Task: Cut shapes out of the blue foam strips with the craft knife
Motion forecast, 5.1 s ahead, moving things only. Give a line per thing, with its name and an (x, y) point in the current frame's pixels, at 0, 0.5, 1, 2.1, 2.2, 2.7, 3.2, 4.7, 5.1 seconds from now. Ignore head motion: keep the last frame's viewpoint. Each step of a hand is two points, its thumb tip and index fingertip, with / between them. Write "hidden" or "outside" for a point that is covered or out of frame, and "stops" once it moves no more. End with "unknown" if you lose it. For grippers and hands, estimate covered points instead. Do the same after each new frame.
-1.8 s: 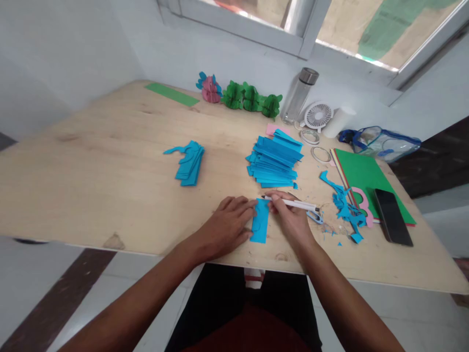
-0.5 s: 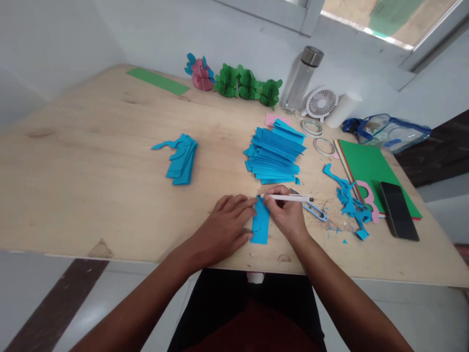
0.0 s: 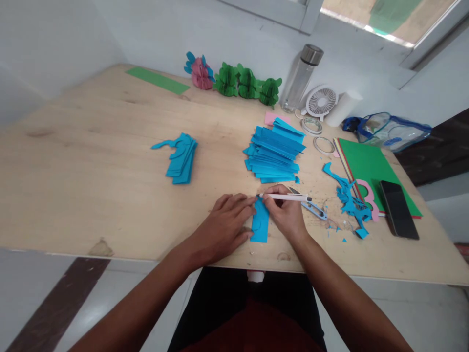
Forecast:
white pen: (286, 198) (286, 198) (284, 198) (291, 204) (292, 205) (292, 210) (298, 219) (298, 223) (296, 223)
right hand: (265, 196)/(265, 198) (266, 197)/(266, 200) (265, 197)/(264, 199) (271, 203)/(271, 206) (271, 205)/(272, 206) (273, 209)/(273, 211) (276, 215)/(276, 218) (275, 221)/(275, 223) (273, 222)/(274, 225)

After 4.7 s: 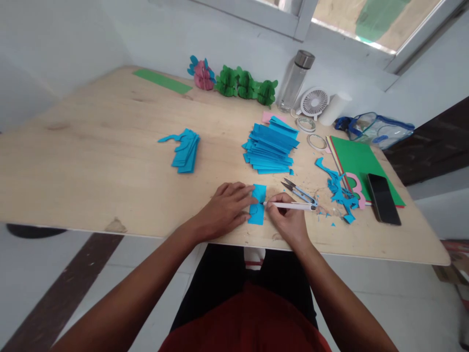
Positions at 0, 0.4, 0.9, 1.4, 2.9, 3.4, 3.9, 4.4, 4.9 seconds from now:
white pen: (289, 205) (288, 206) (288, 206) (287, 206) (291, 219) (292, 222) (292, 225) (292, 227) (290, 229)
right hand: (269, 204)/(270, 206) (268, 205)/(268, 208) (268, 204)/(268, 207) (267, 205)/(268, 208) (270, 214)/(271, 217) (270, 216)/(270, 220) (271, 218)/(271, 222) (270, 221)/(270, 225) (268, 224)/(267, 227)

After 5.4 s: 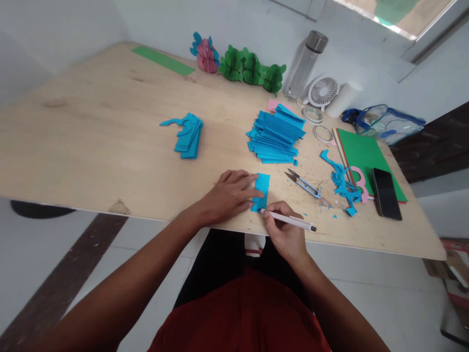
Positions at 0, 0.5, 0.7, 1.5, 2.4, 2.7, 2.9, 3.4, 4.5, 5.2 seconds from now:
white pen: (289, 220) (280, 220) (291, 217) (291, 216) (283, 200) (282, 202) (282, 202) (284, 206) (281, 204) (285, 207)
left hand: (249, 202)/(259, 199) (250, 202)/(259, 198) (249, 202)/(259, 199) (249, 201)/(257, 188) (249, 202)/(255, 191) stops
right hand: (266, 213)/(266, 216) (258, 215)/(257, 217) (266, 210)/(266, 214) (270, 207)/(264, 204) (262, 196)/(261, 197) (262, 196)/(260, 198) (262, 196)/(260, 198) (265, 197)/(264, 200) (261, 197)/(259, 199) (266, 199)/(265, 201)

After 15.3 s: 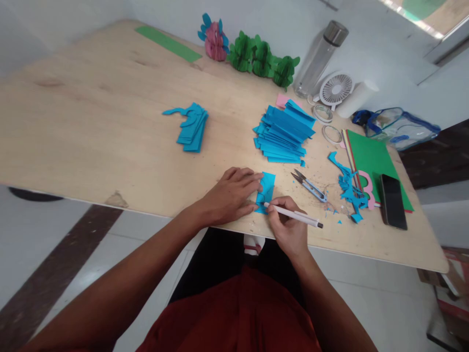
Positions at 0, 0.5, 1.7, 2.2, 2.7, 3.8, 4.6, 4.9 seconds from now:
white pen: (293, 215) (296, 215) (288, 211) (300, 213) (300, 206) (283, 213) (294, 202) (291, 190)
left hand: (254, 206)/(259, 195) (254, 206)/(259, 195) (255, 206)/(259, 196) (255, 205)/(264, 186) (256, 208)/(265, 189) (247, 211)/(264, 193) (242, 208)/(261, 193) (242, 207)/(260, 192)
right hand: (270, 208)/(269, 208) (272, 207)/(272, 208) (269, 201)/(266, 202) (279, 202)/(274, 198) (283, 197)/(276, 189) (271, 196)/(263, 185) (276, 190)/(269, 182) (271, 183)/(271, 181)

